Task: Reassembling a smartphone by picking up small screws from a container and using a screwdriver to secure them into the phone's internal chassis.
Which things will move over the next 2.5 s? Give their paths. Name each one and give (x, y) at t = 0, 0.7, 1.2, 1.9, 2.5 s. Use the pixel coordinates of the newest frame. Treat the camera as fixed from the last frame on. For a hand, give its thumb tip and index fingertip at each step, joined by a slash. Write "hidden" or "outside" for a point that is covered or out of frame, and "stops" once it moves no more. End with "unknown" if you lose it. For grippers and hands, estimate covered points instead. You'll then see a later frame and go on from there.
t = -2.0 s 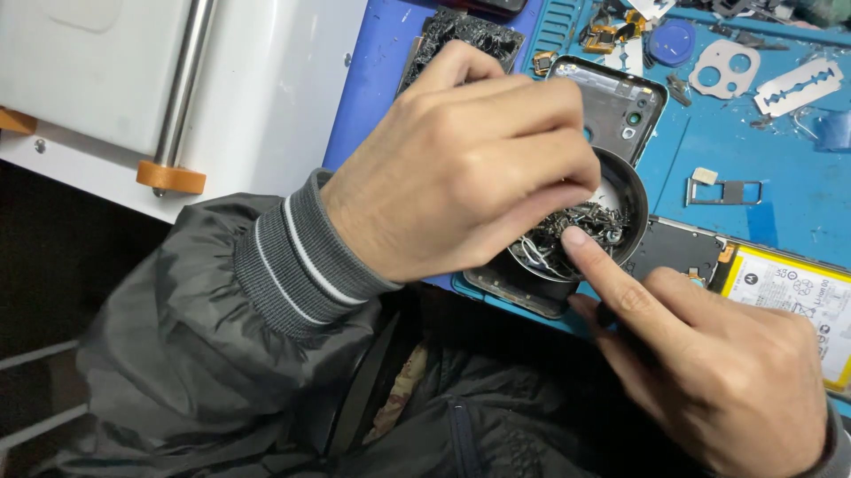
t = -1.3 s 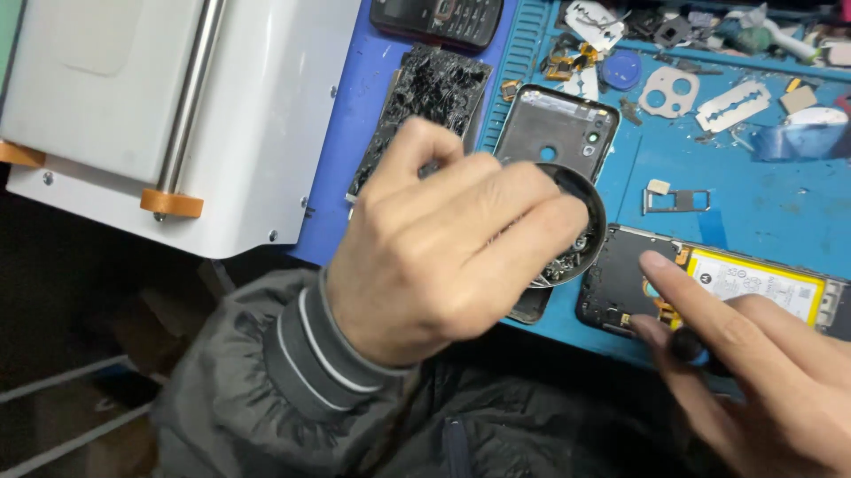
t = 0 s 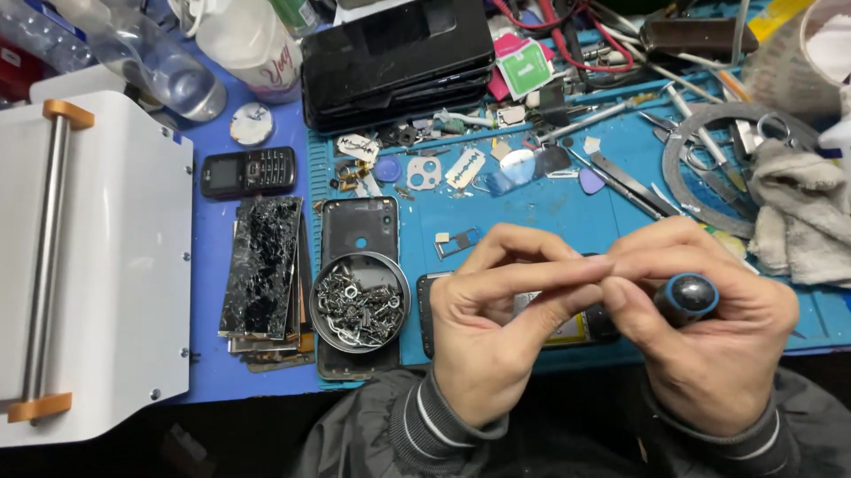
black and blue precision screwdriver: (685, 299) (672, 349) (652, 353) (652, 365) (688, 361)
left hand: (594, 298)/(597, 269) (586, 294)/(598, 264) (592, 297)/(578, 299) (556, 275)/(570, 283) (558, 279)/(577, 286)
right hand: (604, 293)/(614, 275) (608, 291)/(634, 260) (649, 331)/(604, 298) (628, 365)/(586, 301) (602, 309)/(619, 284)

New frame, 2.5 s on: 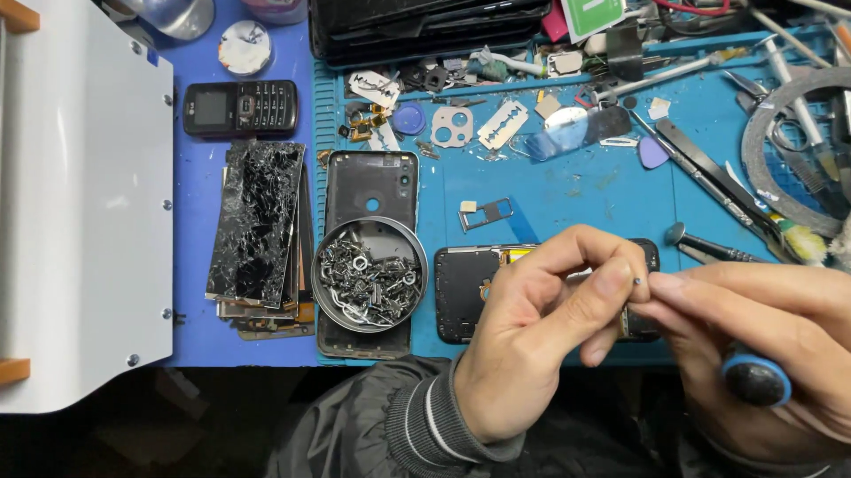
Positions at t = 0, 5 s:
left hand: (619, 274)/(640, 283) (362, 357)/(359, 323)

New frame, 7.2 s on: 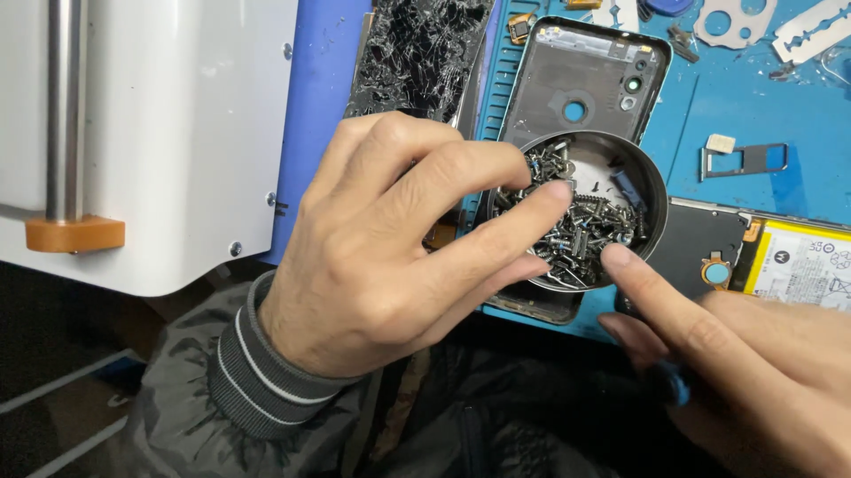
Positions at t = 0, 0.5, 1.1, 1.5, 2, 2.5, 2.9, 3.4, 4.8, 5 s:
black and blue precision screwdriver: (669, 384) (675, 363) (656, 356) (655, 350) (653, 343) (650, 340) (737, 378) (845, 404) hidden (843, 302)
tiny screw: hidden hidden hidden hidden hidden hidden (594, 182) (727, 318) (836, 397) outside
left hand: (548, 253)/(550, 210) (554, 246)/(582, 212) (582, 180)/(551, 217) (575, 193)/(554, 214) (600, 181)/(569, 209) (575, 176)/(529, 209) (571, 171)/(556, 186) (723, 345)/(711, 294) (791, 379)/(825, 382) (838, 393)/outside
right hand: (631, 338)/(613, 253) (648, 327)/(624, 240) (655, 355)/(610, 241) (642, 339)/(607, 234) (646, 325)/(617, 237) (636, 326)/(610, 220) (681, 330)/(689, 240) (753, 326)/(800, 252) unknown

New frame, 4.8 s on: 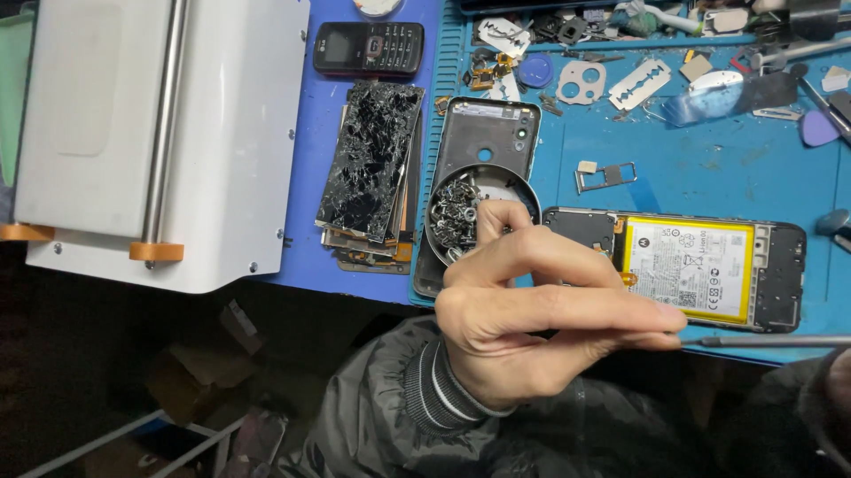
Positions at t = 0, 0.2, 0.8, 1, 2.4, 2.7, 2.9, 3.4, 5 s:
black and blue precision screwdriver: hidden (813, 333) outside outside hidden outside outside outside hidden
tiny screw: (682, 341) (702, 330) hidden hidden hidden hidden hidden hidden hidden
left hand: (667, 341)/(660, 325) (692, 344)/(687, 323) (796, 286)/(806, 285) (820, 280)/(835, 281) outside/(850, 246) (849, 228)/(845, 253) (833, 247)/outside (823, 288)/(839, 282) (776, 347)/(826, 292)

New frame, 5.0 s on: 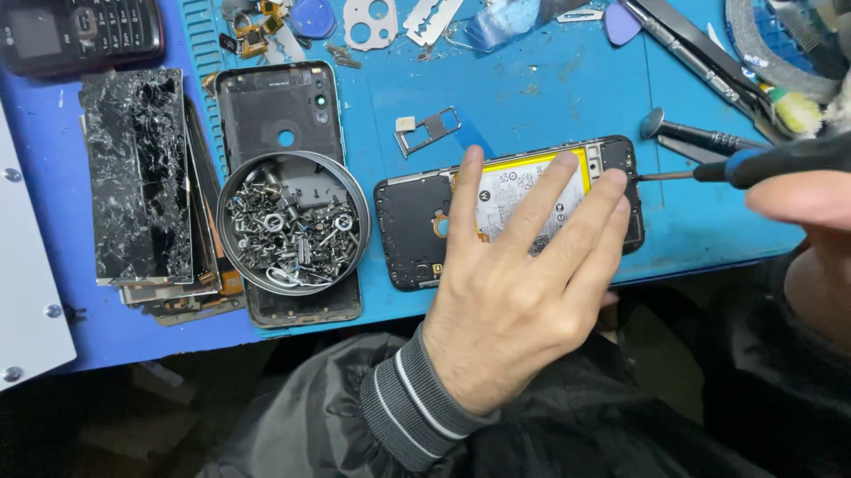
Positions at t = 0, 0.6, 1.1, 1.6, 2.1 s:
black and blue precision screwdriver: hidden (775, 158) (795, 134) (831, 112) (795, 93)
left hand: (600, 265)/(620, 203) (609, 237)/(611, 235) (602, 236)/(603, 230) (617, 255)/(633, 232) (627, 229)/(629, 231)

